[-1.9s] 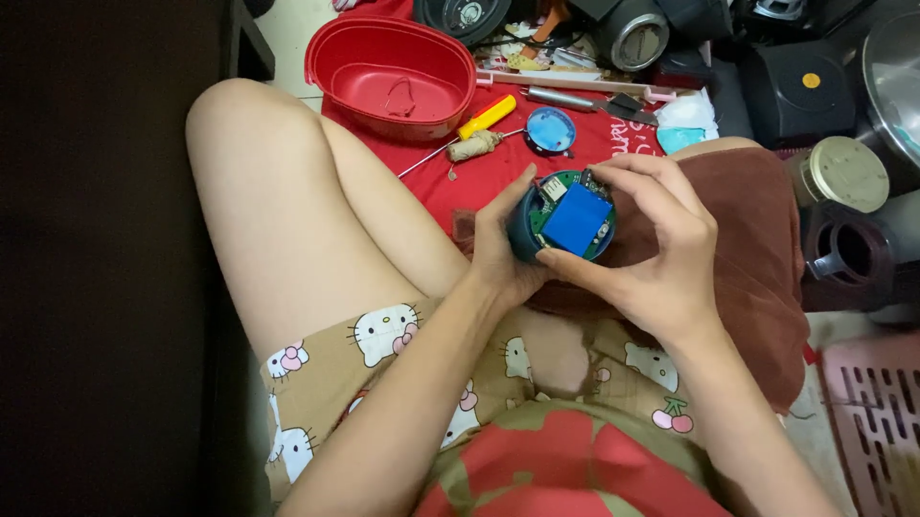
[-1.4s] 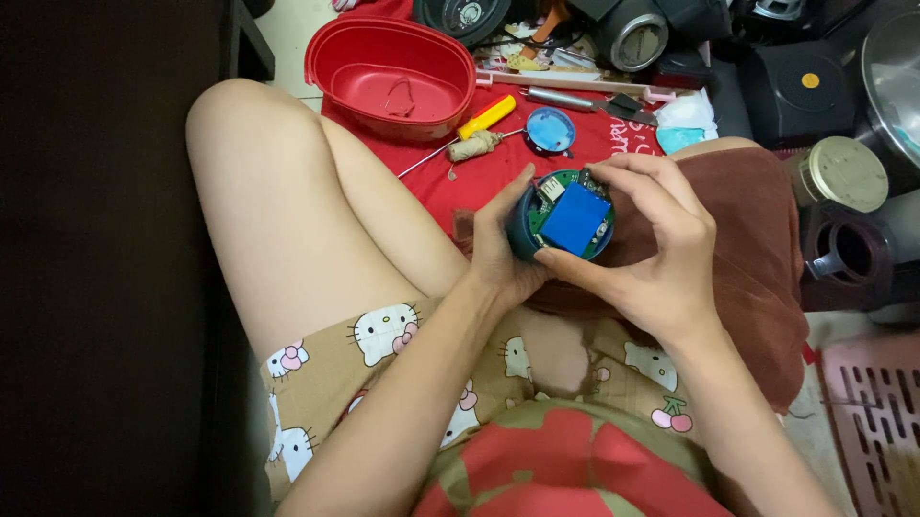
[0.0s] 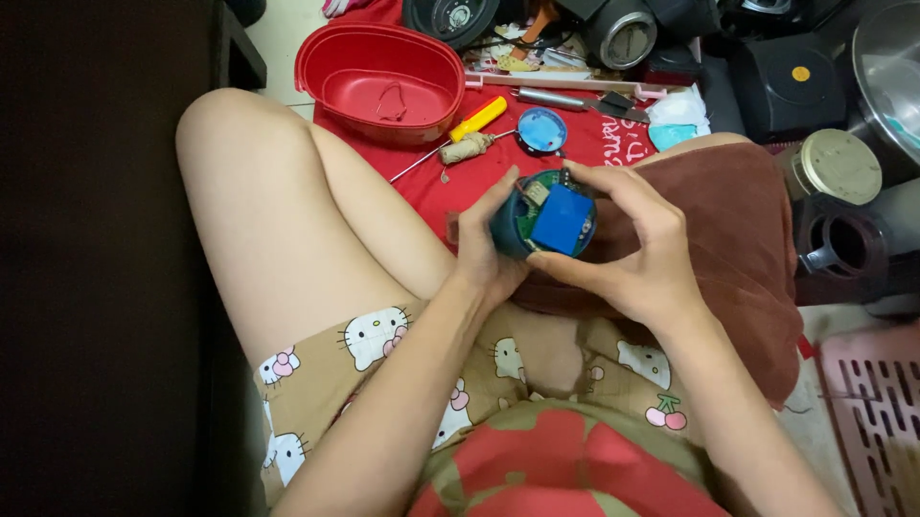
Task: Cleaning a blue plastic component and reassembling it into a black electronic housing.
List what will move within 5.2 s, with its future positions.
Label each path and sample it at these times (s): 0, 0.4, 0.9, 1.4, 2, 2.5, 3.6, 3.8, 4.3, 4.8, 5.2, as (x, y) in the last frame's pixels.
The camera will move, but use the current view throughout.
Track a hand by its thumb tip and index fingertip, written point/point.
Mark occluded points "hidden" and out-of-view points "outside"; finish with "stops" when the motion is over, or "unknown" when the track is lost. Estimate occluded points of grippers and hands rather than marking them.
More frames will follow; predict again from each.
teal cylindrical speaker housing: (523, 220) (521, 215) (523, 213) (523, 213) (535, 227) (536, 223) (540, 224) (541, 223) (541, 223) (536, 220) (541, 226)
round circuit board with blue battery: (558, 215) (566, 218) (572, 215) (571, 214) (544, 188) (543, 186) (553, 202) (554, 202) (558, 202) (569, 212) (575, 225)
left hand: (508, 174)/(543, 180) (519, 175)/(539, 176) (527, 171)/(541, 177) (523, 171)/(539, 176) (492, 166)/(558, 190) (491, 163)/(557, 178) (499, 164)/(565, 185) (501, 163)/(565, 186) (504, 164)/(565, 183) (506, 161)/(563, 193) (523, 166)/(561, 204)
right hand: (542, 261)/(564, 167) (552, 267)/(572, 174) (557, 266)/(577, 172) (556, 266)/(576, 172) (518, 226)/(560, 157) (510, 227)/(559, 143) (542, 259)/(575, 159) (545, 260)/(575, 160) (552, 262)/(577, 160) (569, 218)/(563, 195) (573, 238)/(555, 198)

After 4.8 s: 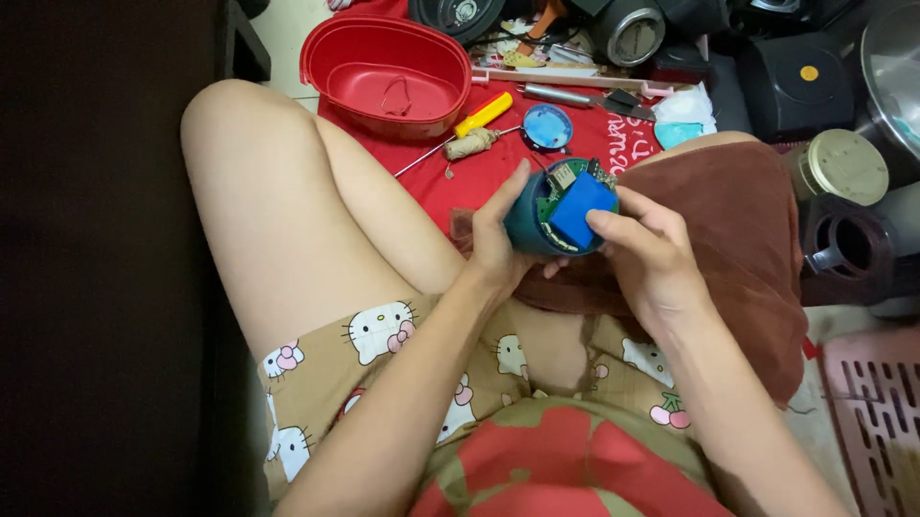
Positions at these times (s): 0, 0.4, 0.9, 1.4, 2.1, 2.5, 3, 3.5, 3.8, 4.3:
teal cylindrical speaker housing: (543, 215) (548, 221) (578, 196) (661, 187) (626, 206) (549, 228) (537, 217) (554, 215) (516, 204) (504, 200)
round circuit board with blue battery: (578, 207) (584, 221) (621, 197) (733, 198) (695, 215) (568, 223) (580, 216) (645, 173) (562, 225) (543, 223)
left hand: (514, 156)/(570, 189) (531, 162)/(568, 200) (555, 173)/(574, 183) (514, 158)/(554, 175) (530, 164)/(564, 180) (534, 164)/(560, 190) (531, 166)/(537, 184) (540, 185)/(553, 181) (527, 177)/(541, 181) (503, 200)/(512, 195)
right hand: (578, 213)/(571, 190) (582, 233)/(563, 193) (631, 209)/(624, 167) (737, 220)/(708, 165) (700, 240)/(677, 164) (575, 233)/(580, 172) (548, 262)/(588, 168) (634, 219)/(639, 147) (532, 284)/(581, 172) (518, 267)/(558, 175)

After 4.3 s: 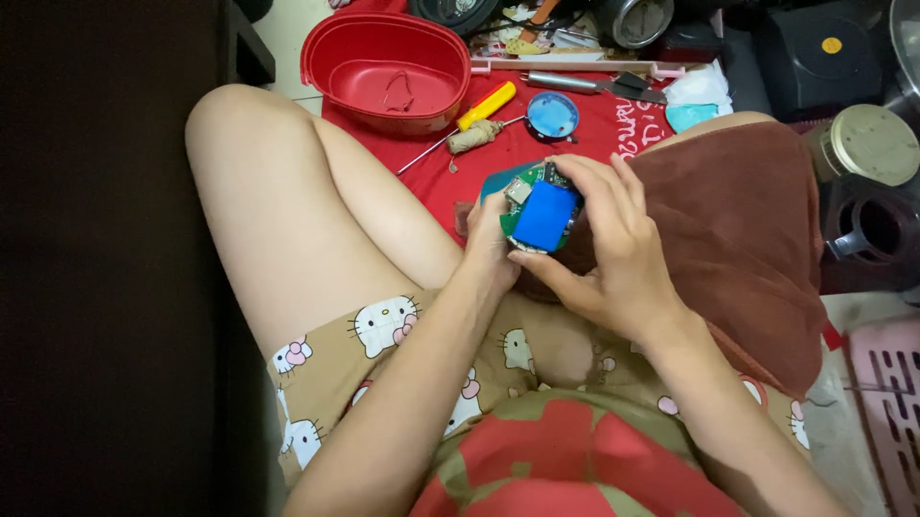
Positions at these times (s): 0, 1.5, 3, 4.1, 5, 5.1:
teal cylindrical speaker housing: (509, 191) (538, 181) (541, 192) (549, 185) (543, 180) (542, 179)
round circuit board with blue battery: (542, 213) (546, 220) (581, 193) stops
left hand: (508, 190)/(518, 185) (511, 160)/(535, 163) (547, 185)/(552, 167) (530, 159)/(539, 147) stops
right hand: (519, 257)/(555, 163) (522, 256)/(564, 174) (551, 224)/(601, 147) (548, 237)/(597, 152) stops

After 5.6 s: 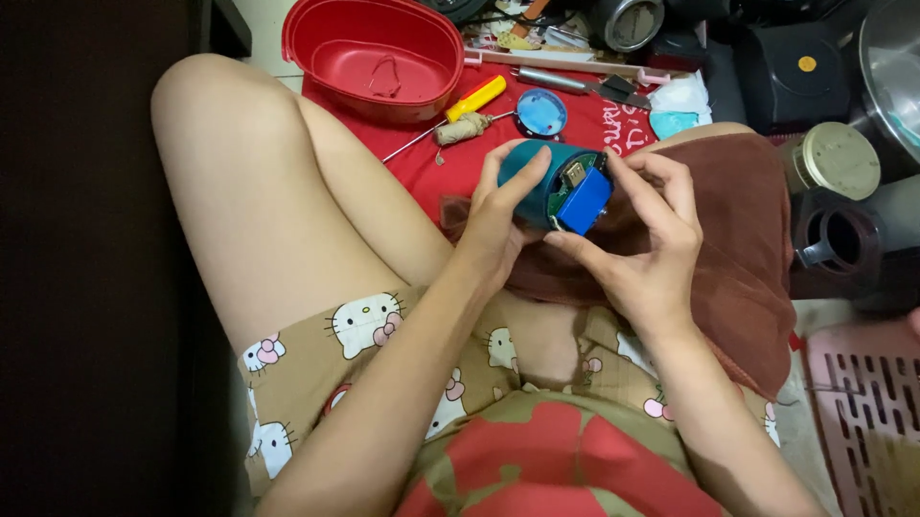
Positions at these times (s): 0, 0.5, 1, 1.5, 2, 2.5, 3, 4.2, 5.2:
teal cylindrical speaker housing: (540, 181) (551, 193) (553, 195) (558, 202) (560, 197) (562, 199) (561, 198) (563, 205) (594, 179)
round circuit board with blue battery: (581, 195) (578, 195) (577, 197) (571, 199) (563, 192) (569, 194) (569, 194) (573, 203) (617, 231)
left hand: (537, 158)/(534, 142) (533, 153)/(547, 159) (526, 153)/(548, 155) (529, 158)/(569, 170) (522, 153)/(569, 163) (527, 154)/(570, 170) (528, 155)/(569, 169) (541, 144)/(555, 164) (614, 251)/(576, 121)
right hand: (551, 239)/(603, 154) (548, 233)/(603, 153) (541, 234)/(603, 155) (534, 239)/(605, 146) (543, 241)/(596, 159) (543, 230)/(598, 152) (546, 228)/(597, 150) (583, 191)/(605, 160) (629, 259)/(661, 122)

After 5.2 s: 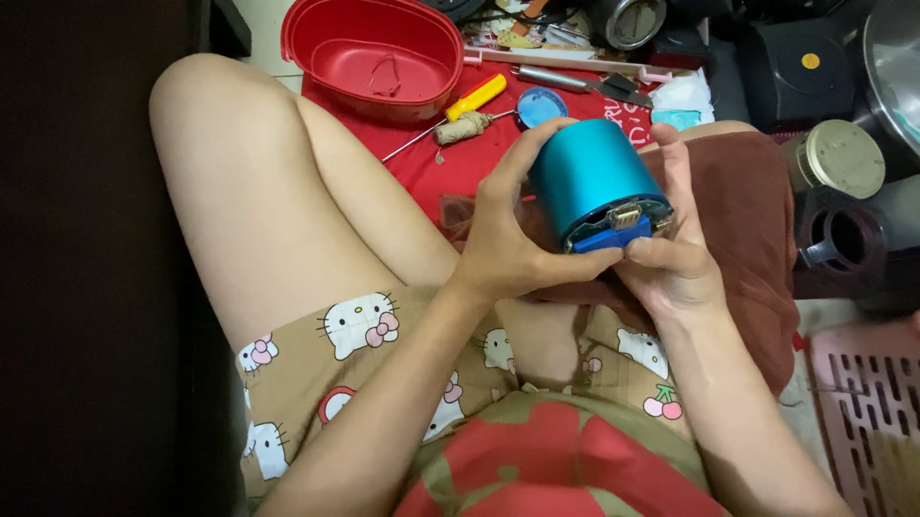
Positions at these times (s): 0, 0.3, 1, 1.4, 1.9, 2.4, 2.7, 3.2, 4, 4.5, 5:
teal cylindrical speaker housing: (594, 180) (595, 182) (600, 190) (574, 173) (569, 174) (568, 176) (568, 175) (550, 190) (537, 174) (560, 172) (581, 192)
round circuit board with blue battery: (617, 231) (620, 238) (626, 248) (608, 210) (601, 207) (599, 206) (596, 205) (581, 198) (496, 151) (507, 164) (518, 191)
left hand: (613, 252)/(575, 121) (610, 255)/(582, 123) (619, 260)/(589, 129) (605, 232)/(560, 127) (602, 236)/(558, 132) (598, 236)/(558, 135) (599, 235)/(559, 135) (597, 210)/(544, 180) (486, 138)/(518, 154) (497, 155)/(531, 142) (501, 194)/(540, 164)
right hand: (629, 260)/(661, 123) (633, 265)/(651, 123) (653, 270)/(632, 118) (625, 238)/(610, 131) (619, 235)/(610, 138) (617, 236)/(607, 140) (613, 238)/(608, 139) (603, 195)/(590, 158) (646, 156)/(609, 161) (642, 155)/(606, 161) (638, 163)/(620, 174)

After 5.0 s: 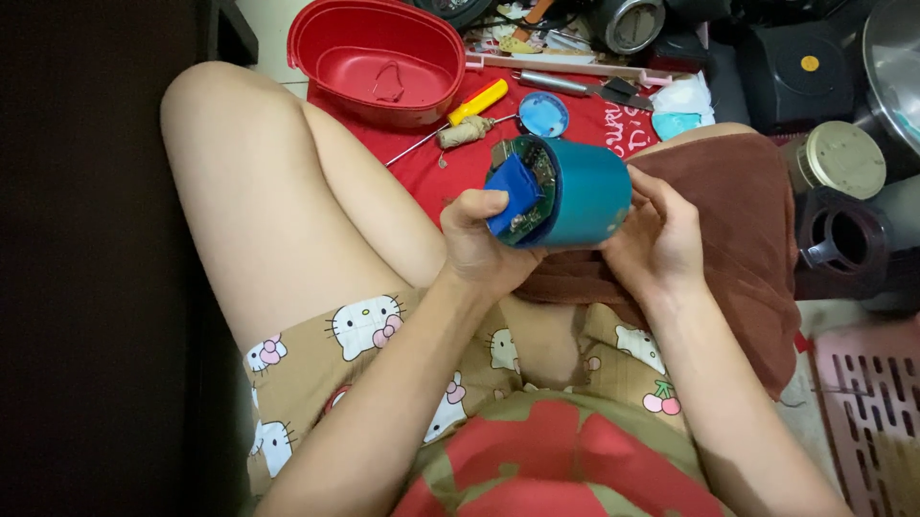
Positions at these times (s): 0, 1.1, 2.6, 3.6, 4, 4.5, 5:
teal cylindrical speaker housing: (579, 192) (468, 174) (505, 200) (509, 197) (511, 196) (513, 143) (545, 154)
round circuit board with blue battery: (517, 192) (439, 149) (518, 187) (522, 187) (527, 186) (521, 120) (552, 139)
left hand: (500, 195)/(539, 165) (441, 130)/(444, 163) (535, 177)/(489, 198) (540, 183)/(491, 199) (544, 182)/(494, 200) (543, 111)/(486, 138) (576, 137)/(530, 161)
right hand: (637, 163)/(620, 174) (624, 175)/(597, 171) (514, 223)/(550, 156) (532, 230)/(557, 161) (535, 229)/(568, 160) (600, 200)/(645, 147) (611, 185)/(639, 150)

